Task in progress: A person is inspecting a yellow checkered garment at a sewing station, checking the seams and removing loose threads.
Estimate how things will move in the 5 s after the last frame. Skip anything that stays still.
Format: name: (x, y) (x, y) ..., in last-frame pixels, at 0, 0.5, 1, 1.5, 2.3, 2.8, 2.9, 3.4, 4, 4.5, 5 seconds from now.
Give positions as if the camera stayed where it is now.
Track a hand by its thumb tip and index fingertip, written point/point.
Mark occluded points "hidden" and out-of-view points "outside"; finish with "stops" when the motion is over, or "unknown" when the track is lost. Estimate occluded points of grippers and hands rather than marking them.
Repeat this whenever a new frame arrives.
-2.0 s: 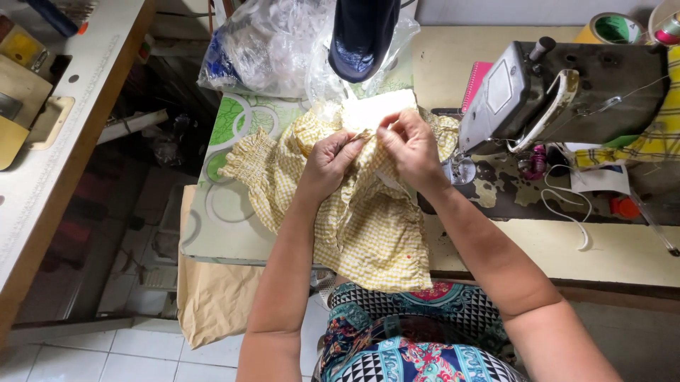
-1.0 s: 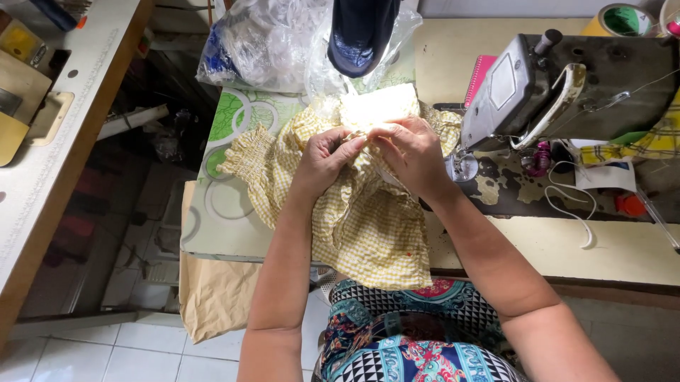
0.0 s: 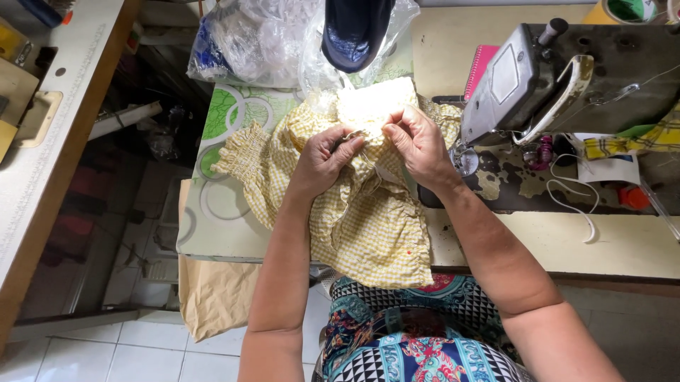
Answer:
yellow checkered garment: (351, 196) (350, 196) (350, 196) (352, 195) (348, 196) (345, 195) (348, 196) (347, 195) (349, 194) (361, 217) (361, 196)
left hand: (360, 140)/(364, 147) (363, 143)/(365, 150) (358, 140)/(362, 147) (364, 147)/(365, 144) (363, 139)/(368, 148) (358, 132)/(363, 139) (357, 134)/(364, 139) (361, 137)/(369, 137) (353, 136)/(359, 136) (382, 165)/(365, 134) (358, 137)/(355, 148)
right hand: (385, 126)/(383, 129) (372, 136)/(370, 135) (394, 120)/(394, 118) (370, 145)/(369, 140) (370, 153)/(365, 152) (400, 171)/(402, 166) (375, 174)/(389, 155) (377, 146)/(375, 147) (392, 139)/(391, 109) (375, 144)/(373, 134) (402, 145)/(395, 153)

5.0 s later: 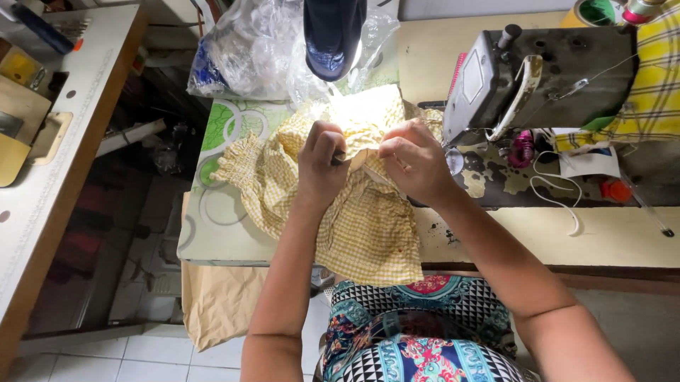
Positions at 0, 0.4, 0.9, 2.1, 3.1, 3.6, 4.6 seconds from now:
small dark thread snips: (339, 159) (348, 165) (344, 160) hidden hidden (328, 148) (326, 130)
left hand: (344, 143)/(341, 153) (352, 146)/(350, 155) (357, 149)/(346, 156) (346, 148)/(341, 139) (347, 140)/(352, 139) (368, 146)/(343, 111) (353, 133)/(354, 133)
right hand: (385, 149)/(378, 156) (370, 144)/(367, 140) (364, 147)/(360, 146) (369, 158)/(376, 128) (367, 140)/(366, 140) (382, 130)/(381, 139) (373, 127)/(375, 116)

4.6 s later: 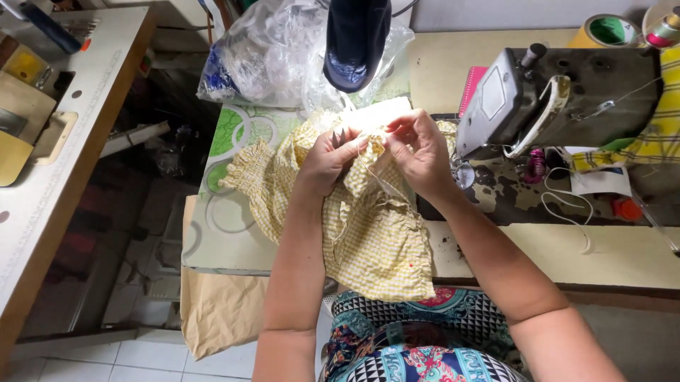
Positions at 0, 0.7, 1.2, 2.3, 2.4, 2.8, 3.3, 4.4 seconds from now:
left hand: (366, 142)/(367, 142) (375, 146)/(376, 146) (376, 153)/(371, 150) (336, 140)/(342, 135) (351, 140)/(355, 135) (367, 143)/(369, 145) (376, 152)/(383, 155) (385, 159)/(381, 151)
right hand: (388, 137)/(391, 126) (381, 142)/(383, 139) (387, 138)/(390, 137) (406, 188)/(406, 191) (404, 191)/(402, 192) (384, 141)/(384, 136) (397, 140)/(387, 141) (392, 150)/(384, 132)

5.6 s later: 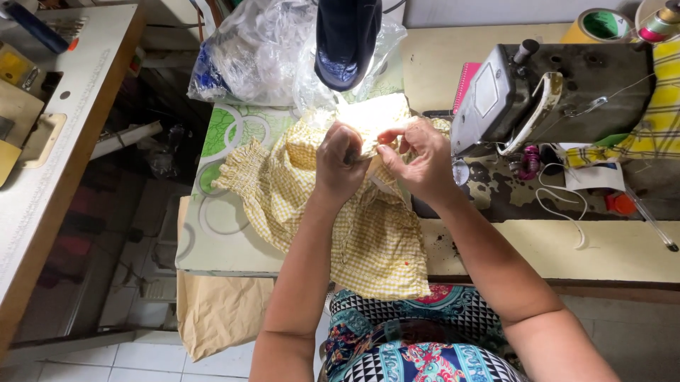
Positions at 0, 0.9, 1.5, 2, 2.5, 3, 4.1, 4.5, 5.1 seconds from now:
small dark thread snips: (352, 156) (355, 156) (354, 157) (355, 158) (352, 156) hidden (340, 143) (348, 148) hidden
left hand: (365, 150)/(354, 155) (372, 152)/(358, 157) (378, 151)/(359, 160) (373, 149)/(357, 159) (372, 146)/(358, 158) (358, 147)/(343, 148) (365, 138)/(366, 149) (372, 147)/(376, 156) (374, 142)/(377, 152)
right hand: (381, 149)/(383, 138) (379, 146)/(381, 144) (392, 139)/(390, 146) (383, 151)/(385, 130) (395, 141)/(394, 140) (385, 157)/(381, 168) (391, 132)/(381, 139) (391, 135)/(385, 139) (386, 148)/(384, 151)

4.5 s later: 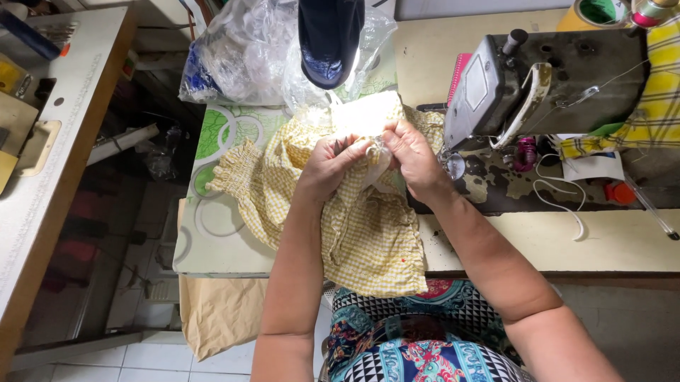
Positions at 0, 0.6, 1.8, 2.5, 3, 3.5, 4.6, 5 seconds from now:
yellow checkered garment: (347, 206) (346, 205) (346, 206) (346, 207) (345, 207) (343, 207) (361, 220) (361, 219)
small dark thread snips: (340, 146) hidden (340, 141) (339, 142) (346, 138) hidden (363, 161) (364, 158)
left hand: (364, 144)/(369, 154) (365, 139)/(369, 149) (364, 139)/(368, 148) (365, 137)/(366, 148) (373, 140)/(374, 147) (317, 157)/(329, 124) (376, 165)/(367, 149) (375, 163)/(368, 147)
right hand: (383, 132)/(376, 136) (378, 145)/(376, 148) (387, 140)/(384, 142) (373, 146)/(377, 141) (372, 150)/(375, 149) (377, 139)/(382, 136) (370, 148)/(375, 145) (372, 149)/(376, 147)

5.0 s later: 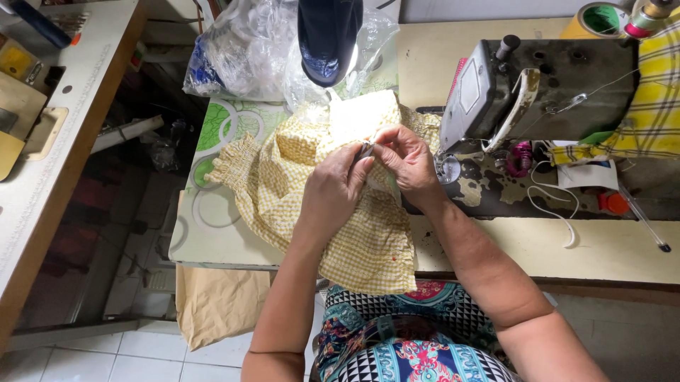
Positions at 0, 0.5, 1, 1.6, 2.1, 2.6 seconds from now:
yellow checkered garment: (356, 214) (357, 214) (356, 214) (357, 214) (352, 215) (346, 196)
small dark thread snips: (361, 154) (363, 152) (363, 152) (362, 152) (341, 160) (308, 226)
left hand: (371, 159)/(365, 143) (369, 158)/(365, 142) (368, 158)/(365, 143) (365, 158)/(365, 145) (372, 161)/(358, 140) (343, 218)/(336, 224)

